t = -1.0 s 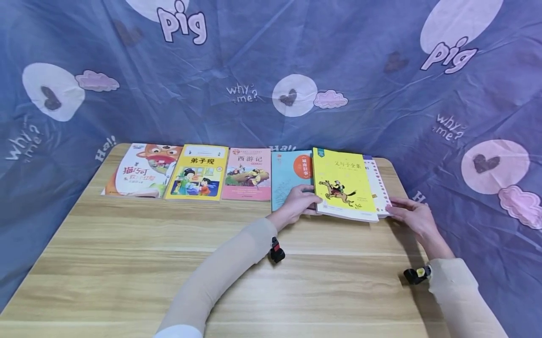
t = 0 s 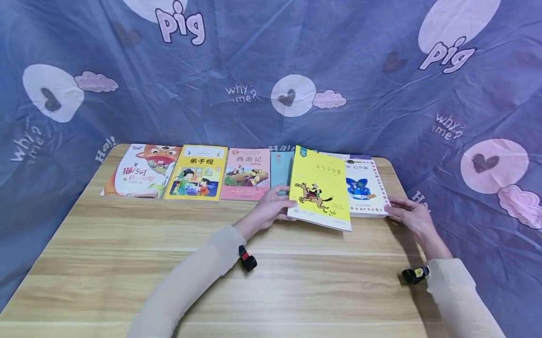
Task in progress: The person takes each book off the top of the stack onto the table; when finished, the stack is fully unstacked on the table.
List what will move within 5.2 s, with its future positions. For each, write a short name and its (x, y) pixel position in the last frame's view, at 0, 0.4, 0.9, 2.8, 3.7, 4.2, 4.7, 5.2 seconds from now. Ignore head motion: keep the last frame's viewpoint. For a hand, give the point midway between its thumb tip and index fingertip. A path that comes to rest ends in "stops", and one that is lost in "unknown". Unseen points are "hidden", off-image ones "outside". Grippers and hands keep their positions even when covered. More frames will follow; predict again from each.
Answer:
yellow book with horse rider cartoon: (320, 187) (302, 193) (261, 195) hidden hidden (103, 248) stops
left hand: (301, 197) (281, 201) (234, 206) unknown

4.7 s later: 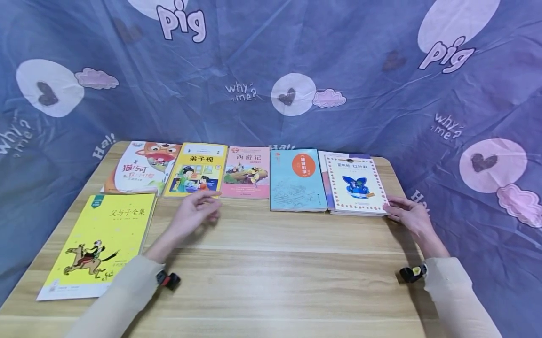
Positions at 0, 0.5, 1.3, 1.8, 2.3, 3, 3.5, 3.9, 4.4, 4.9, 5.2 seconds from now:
white book with blue butterfly: (356, 183) (356, 183) (356, 183) (355, 183) (357, 182) (358, 184) (347, 182) (328, 185) (300, 191) (258, 193) (226, 208)
left hand: (223, 200) (293, 196) (336, 186) (339, 190) (342, 188) (346, 190) (331, 188) (311, 191) (280, 198) (231, 206) (196, 221)

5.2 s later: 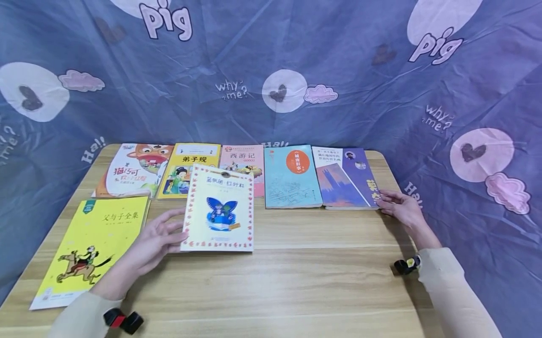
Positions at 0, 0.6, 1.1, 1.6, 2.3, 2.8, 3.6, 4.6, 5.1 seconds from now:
white book with blue butterfly: (219, 208) (194, 226) (174, 239) stops

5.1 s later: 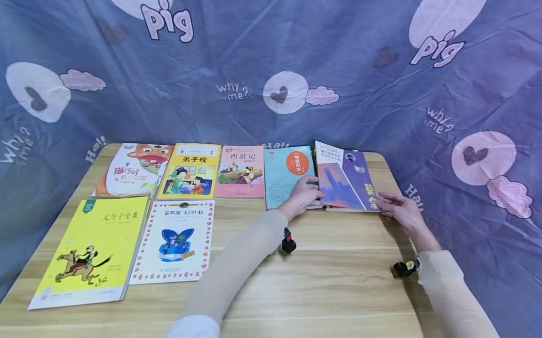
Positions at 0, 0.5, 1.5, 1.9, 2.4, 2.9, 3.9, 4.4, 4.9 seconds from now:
purple Monet book: (346, 177) (333, 184) (286, 213) (254, 237) (244, 258) (252, 255) (255, 260) stops
left hand: (329, 187) (315, 194) (257, 227) (225, 253) (214, 274) (223, 275) (252, 220) (306, 194) (326, 185)

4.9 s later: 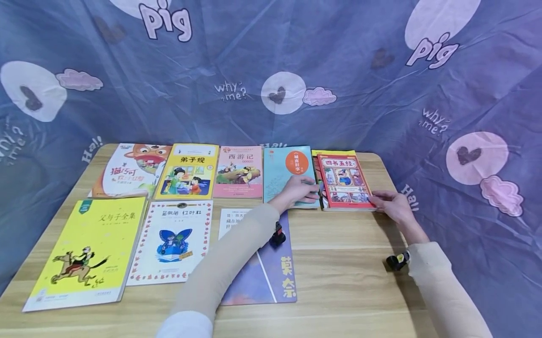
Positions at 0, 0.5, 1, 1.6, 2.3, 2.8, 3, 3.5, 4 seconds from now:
red illustrated book: (346, 181) (346, 181) (347, 182) (349, 180) (337, 190) (328, 226) (327, 239) (329, 252) (329, 252)
left hand: (324, 185) (328, 184) (338, 187) (343, 187) (325, 201) (311, 240) (310, 252) (312, 268) (312, 270)

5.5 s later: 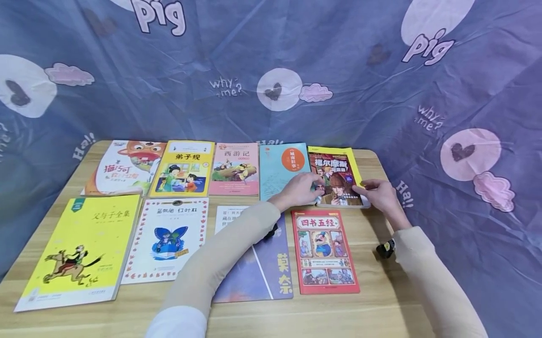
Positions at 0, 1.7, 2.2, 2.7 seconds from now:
dark Sherlock Holmes comic book: (335, 179) (385, 227) (376, 247) (375, 247)
left hand: (331, 190) (333, 203) stops
right hand: (365, 185) (431, 242) (417, 262) (412, 261)

